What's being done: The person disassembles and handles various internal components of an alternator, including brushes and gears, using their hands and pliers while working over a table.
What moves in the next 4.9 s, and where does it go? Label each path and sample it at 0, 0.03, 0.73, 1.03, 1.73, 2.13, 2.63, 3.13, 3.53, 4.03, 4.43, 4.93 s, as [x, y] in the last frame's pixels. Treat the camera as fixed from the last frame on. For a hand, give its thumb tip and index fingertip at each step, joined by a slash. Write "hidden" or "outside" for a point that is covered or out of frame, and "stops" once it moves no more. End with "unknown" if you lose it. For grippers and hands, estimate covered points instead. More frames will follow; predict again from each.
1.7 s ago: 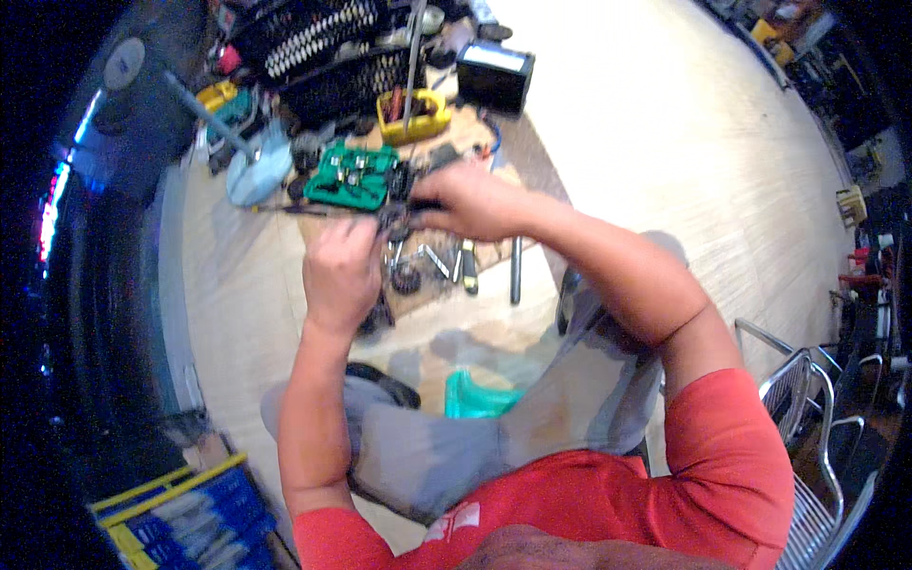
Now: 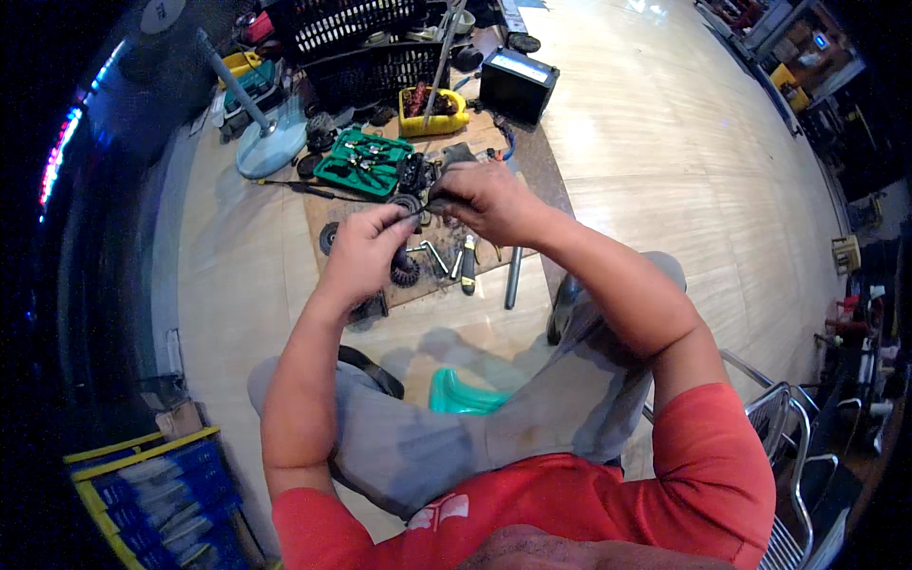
left hand: [409, 223]/[414, 226] [409, 221]/[416, 228] [408, 216]/[406, 203] [407, 215]/[404, 208] [404, 216]/[408, 208] [411, 211]/[418, 215] [409, 216]/[405, 210] [416, 219]/[426, 218] stops
right hand: [441, 207]/[440, 195] [440, 205]/[439, 193] [435, 195]/[442, 189] [435, 198]/[439, 184] [432, 198]/[437, 185] [434, 198]/[438, 184] [432, 190]/[442, 178] [435, 188]/[434, 172] [436, 193]/[440, 175] [437, 189]/[438, 173] [434, 187]/[428, 172] [444, 184]/[438, 177]

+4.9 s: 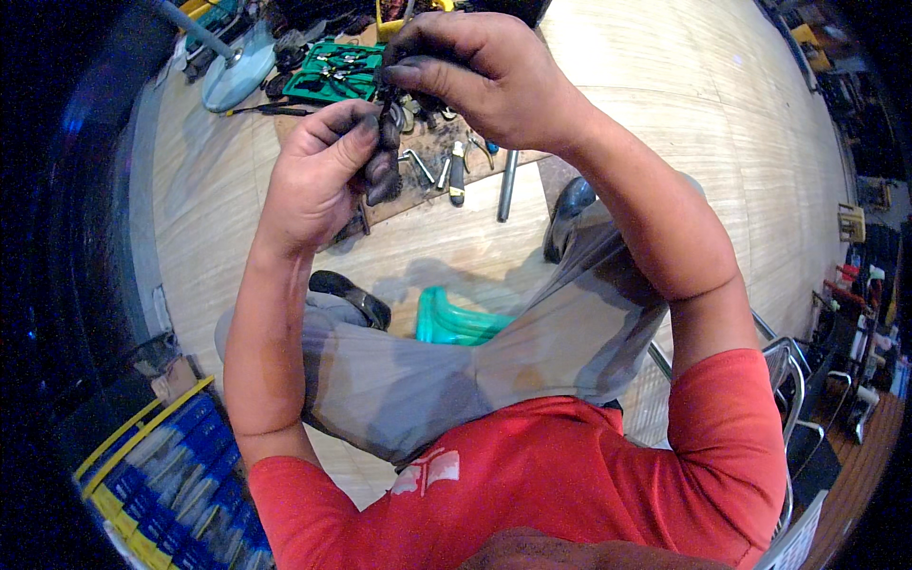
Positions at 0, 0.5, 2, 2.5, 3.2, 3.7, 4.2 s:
small dark carbon brush with wire: [380, 94] [388, 57] hidden hidden hidden hidden hidden
left hand: [365, 123]/[387, 115] [351, 114]/[373, 105] [243, 162]/[233, 151] [225, 241]/[213, 191] [229, 225]/[222, 180] [282, 179]/[269, 149] [285, 172]/[272, 146]
right hand: [405, 70]/[399, 62] [404, 49]/[399, 45] [443, 114]/[450, 122] [381, 48]/[378, 54] [404, 103]/[403, 109] [431, 196]/[434, 202] [399, 179]/[412, 174]

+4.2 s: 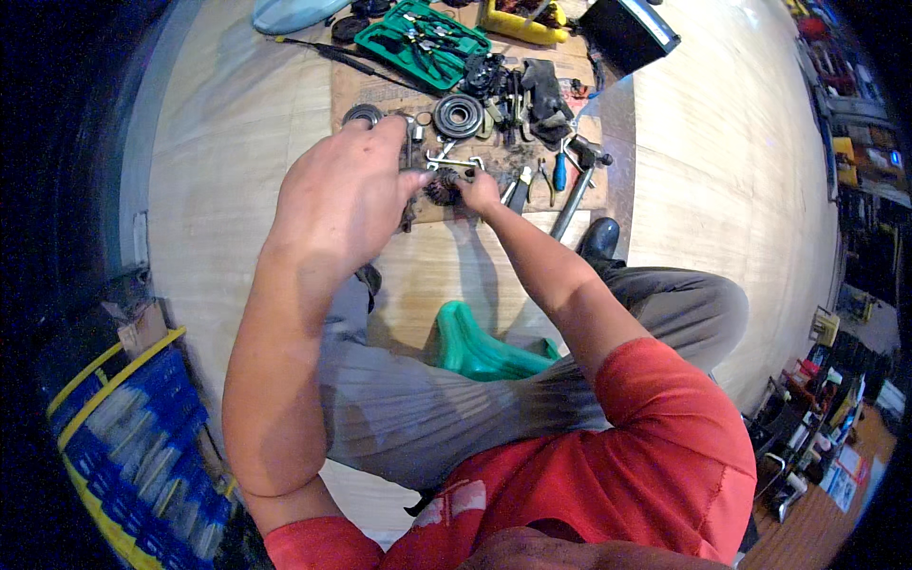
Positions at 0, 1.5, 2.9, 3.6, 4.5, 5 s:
round finned alternator rotor: [443, 188] [550, 278] [528, 259] [522, 259] [515, 258] [510, 259]
left hand: [409, 180]/[395, 132] [467, 233]/[498, 211] [492, 259]/[499, 222] [470, 243]/[489, 218] [439, 226]/[491, 218] [437, 223]/[485, 217]
right hand: [456, 181]/[469, 179] [544, 285]/[559, 240] [536, 243]/[524, 248] [533, 245]/[528, 260] [528, 251]/[523, 260] [526, 256]/[519, 262]

